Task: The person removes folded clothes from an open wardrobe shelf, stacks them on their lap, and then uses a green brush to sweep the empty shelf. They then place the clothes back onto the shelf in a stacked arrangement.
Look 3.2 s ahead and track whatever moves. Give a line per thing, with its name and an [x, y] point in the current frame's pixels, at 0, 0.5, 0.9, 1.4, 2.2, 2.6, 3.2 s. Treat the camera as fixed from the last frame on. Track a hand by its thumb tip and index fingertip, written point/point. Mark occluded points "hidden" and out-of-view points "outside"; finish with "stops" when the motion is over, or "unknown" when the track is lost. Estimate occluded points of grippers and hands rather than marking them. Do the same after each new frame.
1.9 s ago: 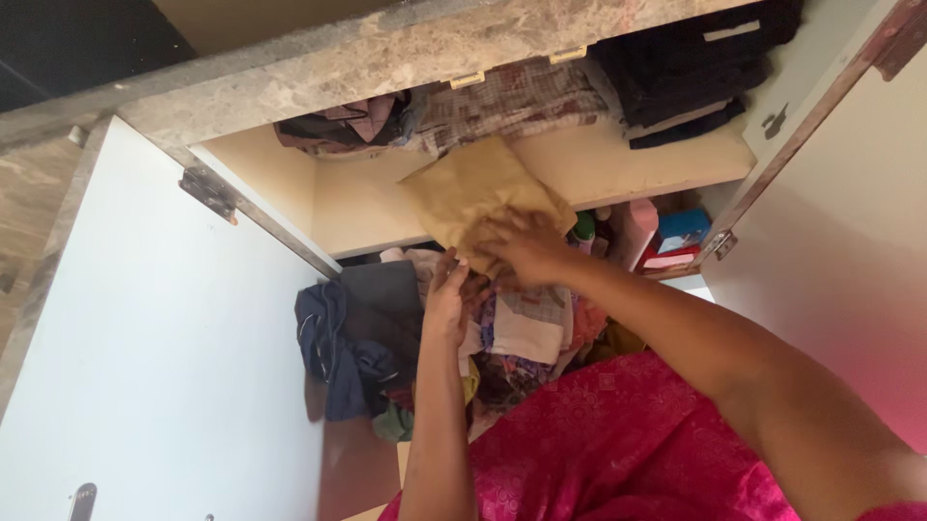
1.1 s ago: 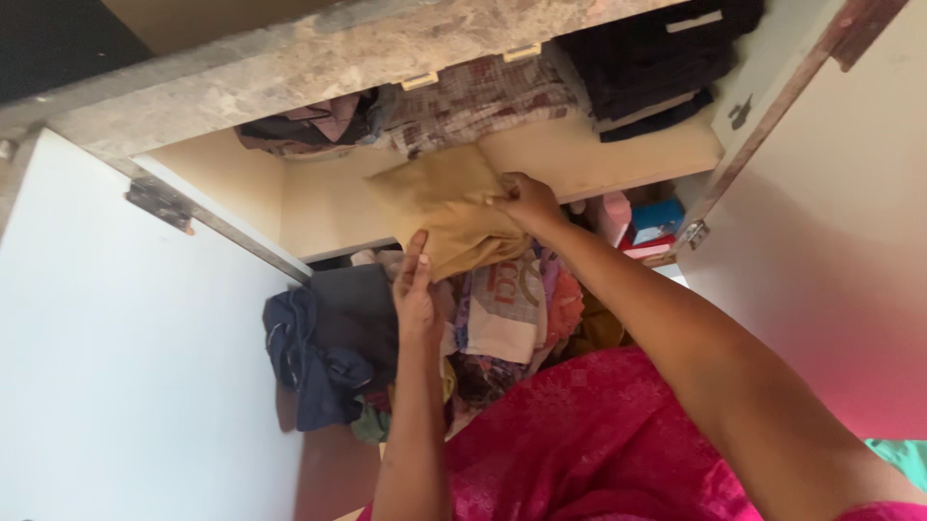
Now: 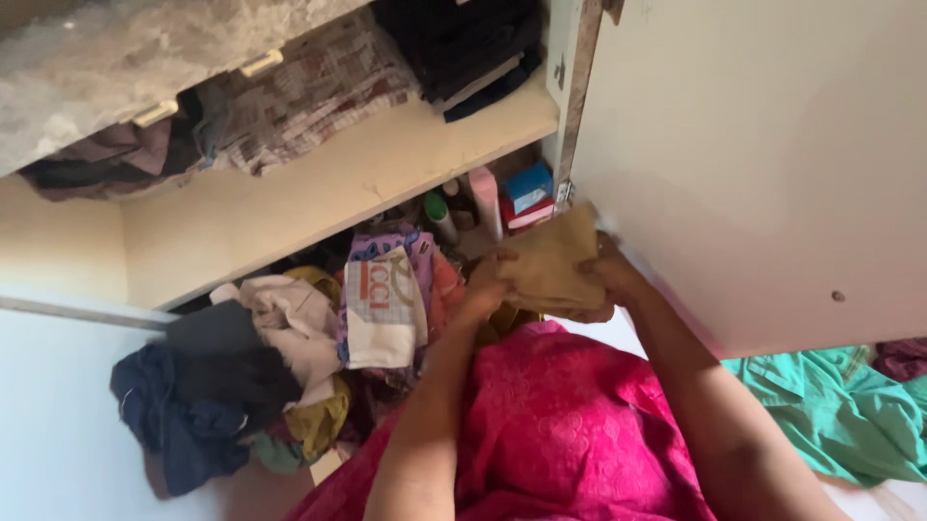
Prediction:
tan folded garment: [553, 265] [541, 293] stops
black folded garment with label: [456, 32] [456, 32] [456, 32] [456, 32] [444, 34] [411, 75] [568, 245]
left hand: [516, 284]/[518, 254] [516, 291]/[519, 276] [471, 216]/[476, 202] [402, 190]/[413, 177] [393, 177]/[410, 169] [338, 189]/[363, 164] [505, 214]/[531, 219]
right hand: [575, 266]/[571, 231] [563, 259]/[562, 228] [514, 139]/[506, 129] [415, 47]/outside [455, 84]/[419, 5] [433, 170]/[412, 111] [580, 270]/[570, 230]

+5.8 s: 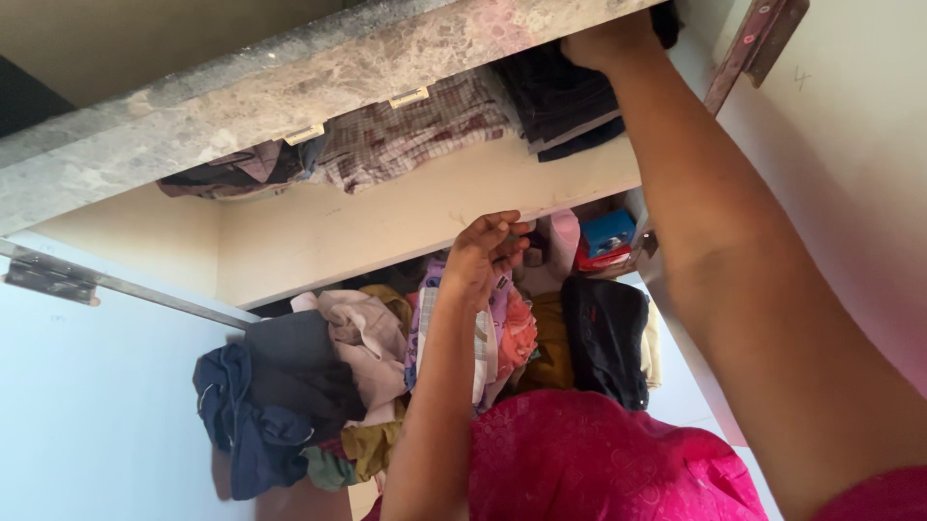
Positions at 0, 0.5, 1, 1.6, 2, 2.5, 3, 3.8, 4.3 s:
maroon folded garment: hidden [569, 44] [578, 250] [602, 285] [580, 324] [580, 324] [580, 324] [580, 324] hidden
black folded garment: hidden hidden [571, 55] [571, 55] [571, 55] [571, 55] [567, 71] [519, 242] [620, 317]
left hand: [504, 224]/[514, 217] [497, 225]/[509, 218] [556, 243]/[495, 221] [572, 283]/[579, 275] [551, 255]/[553, 249] [513, 207]/[519, 197] [494, 221]/[497, 213] [486, 225]/[462, 219] [599, 290]/[565, 247]
right hand: [567, 30]/[568, 11] [579, 50]/[584, 12] [635, 333]/[629, 287] [626, 371]/[612, 356] [604, 312]/[575, 315] [561, 82]/[565, 23] [550, 73]/[579, 18] [598, 319]/[561, 284] [688, 411]/[651, 371]

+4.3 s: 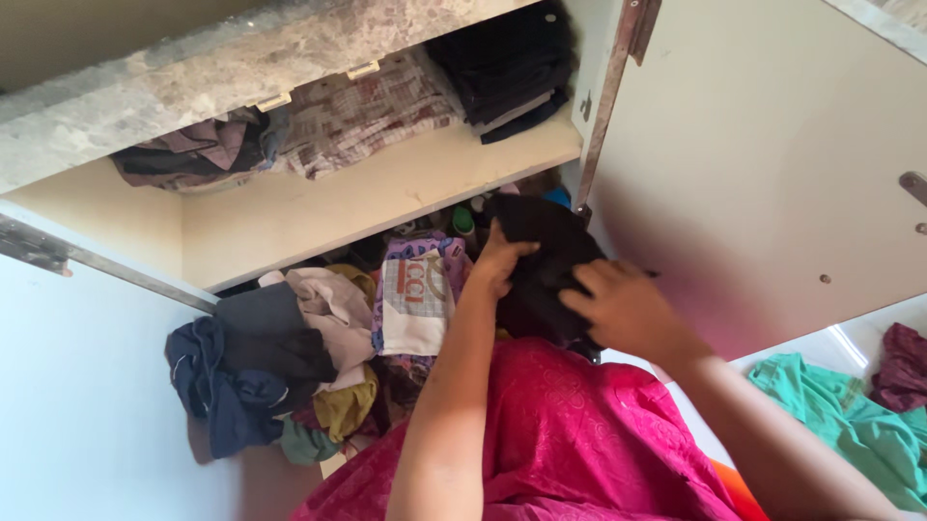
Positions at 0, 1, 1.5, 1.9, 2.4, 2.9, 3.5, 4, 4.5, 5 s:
black folded garment: [547, 268] [514, 293] [514, 293] [514, 293] [514, 293] [514, 293] hidden hidden hidden hidden
black folded garment with button: [500, 55] [500, 55] [487, 56] [482, 56] [438, 189] [550, 239] [520, 263] [505, 265] stops
charcoal folded trousers: hidden hidden hidden hidden [490, 60] [490, 60] [490, 60] [490, 60] [486, 57] [463, 65]
left hand: [532, 251]/[505, 219] [409, 210]/[405, 200] [368, 225]/[364, 215] [376, 221]/[373, 212] [386, 200]/[419, 193] [525, 223]/[532, 229] [480, 255]/[474, 264] [444, 217]/[448, 212] [433, 209]/[438, 204] [403, 193]/[418, 188]
right hand: [597, 332]/[567, 300] [466, 124]/[444, 90] [495, 90]/[465, 52] [487, 64]/[471, 44] [482, 248]/[457, 229] [596, 270]/[563, 257] [506, 337]/[502, 335] [475, 149]/[461, 131] [475, 91]/[483, 65] [497, 60]/[503, 49]

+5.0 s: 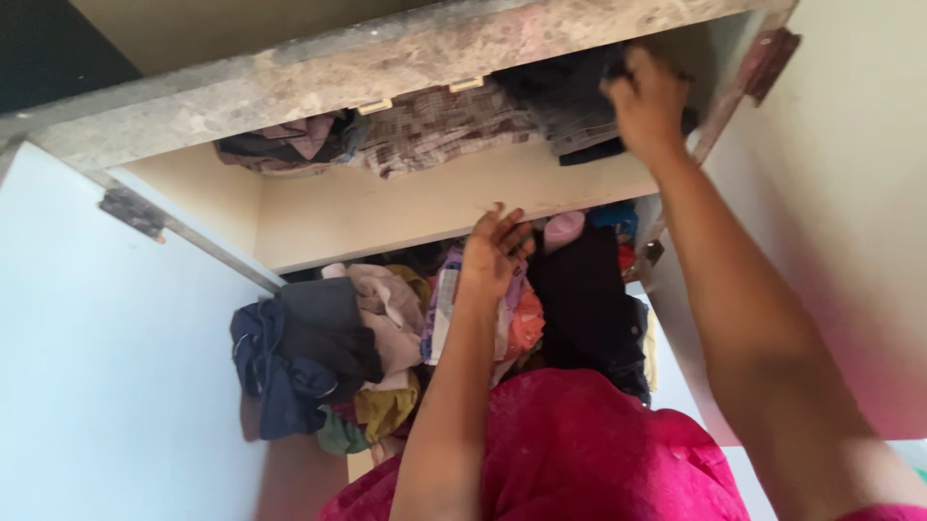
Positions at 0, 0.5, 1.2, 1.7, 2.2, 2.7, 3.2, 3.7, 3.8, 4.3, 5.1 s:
charcoal folded trousers: [579, 90] [604, 241] [574, 289] [572, 300] [572, 300] [572, 300] [572, 300] hidden hidden hidden hidden
light grey folded trousers: [582, 139] [582, 139] [582, 139] [582, 139] [582, 86] [580, 85] [522, 233] [559, 285] [560, 289] [570, 294] [570, 294]
dark navy folded trousers: [591, 153] [591, 153] [591, 153] [591, 153] [591, 153] [591, 153] [591, 153] [591, 153] [591, 153] [591, 153] [587, 94]
left hand: [489, 209]/[503, 205] [538, 240]/[529, 227] [527, 286]/[491, 263] [531, 253]/[523, 249] [497, 235]/[490, 211] [475, 243]/[473, 238] [479, 217]/[488, 205] [523, 267]/[492, 234] [512, 268]/[492, 234] [538, 280]/[543, 274] [546, 271]/[538, 267]
right hand: [612, 86]/[619, 76] [700, 288]/[680, 266] [578, 360]/[550, 311] [564, 224]/[559, 210] [571, 162]/[560, 105] [576, 107]/[576, 90] [606, 285]/[593, 263] [580, 371]/[562, 348] [569, 368]/[552, 345] [566, 230]/[568, 210] [563, 151]/[571, 95]

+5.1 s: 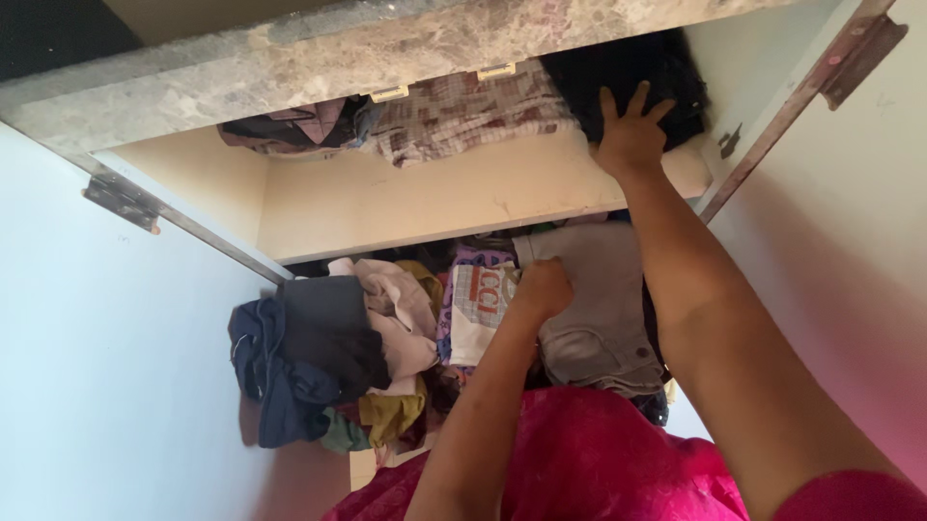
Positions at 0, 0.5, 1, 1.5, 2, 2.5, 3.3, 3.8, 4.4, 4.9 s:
dark navy folded trousers: [626, 90] [669, 90] [616, 282] [563, 280] [555, 284] [555, 284] hidden hidden hidden hidden
brown folded trousers: hidden [628, 98] [628, 98] [628, 98] [628, 98] [637, 82] [571, 279] [600, 302] [567, 297] [567, 297]
left hand: [566, 279]/[557, 274] [576, 276]/[562, 264] [583, 274]/[567, 246] [578, 304]/[590, 264] [568, 314]/[580, 258] [565, 314]/[583, 260] [502, 252]/[504, 243] [590, 276]/[580, 235] [384, 200]/[379, 185] [398, 186]/[376, 160]
right hand: [591, 151]/[603, 90] [697, 83]/[726, 49] [632, 391]/[617, 339] [584, 332]/[576, 305] [592, 163]/[609, 117] [624, 105]/[626, 96] [599, 345]/[579, 327] [585, 223]/[591, 207] [531, 218]/[534, 178] [535, 223]/[536, 181]

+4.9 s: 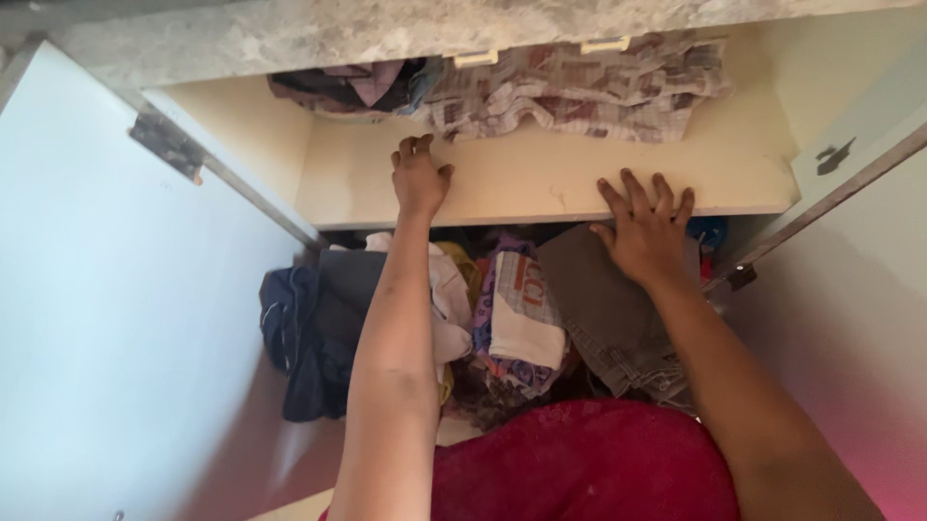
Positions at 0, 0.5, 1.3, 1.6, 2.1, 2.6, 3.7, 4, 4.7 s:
beige and brown patterned cloth: [577, 90] [583, 98] [620, 113] [620, 127] stops
black and grey striped garment: hidden hidden [393, 98] [393, 98] [383, 95] [540, 80] [493, 317] [484, 321] [482, 316]
white and orange printed garment: hidden hidden [403, 132] [403, 132] [403, 132] [403, 132] [403, 132] [403, 132] [419, 93]
left hand: [448, 168]/[429, 137] [455, 124]/[450, 103] [511, 191]/[506, 181] [442, 226]/[449, 207] [362, 251]/[363, 227] [370, 259]/[386, 246] [466, 319]/[452, 291] [554, 349]/[533, 298] [409, 92]/[413, 80]
right hand: [591, 231]/[602, 186] [594, 233]/[606, 185] [585, 246]/[598, 191] [582, 219]/[588, 195] [394, 152]/[391, 55] [563, 76]/[559, 60] [517, 345]/[510, 320] [505, 265]/[511, 248] [490, 254]/[502, 238]

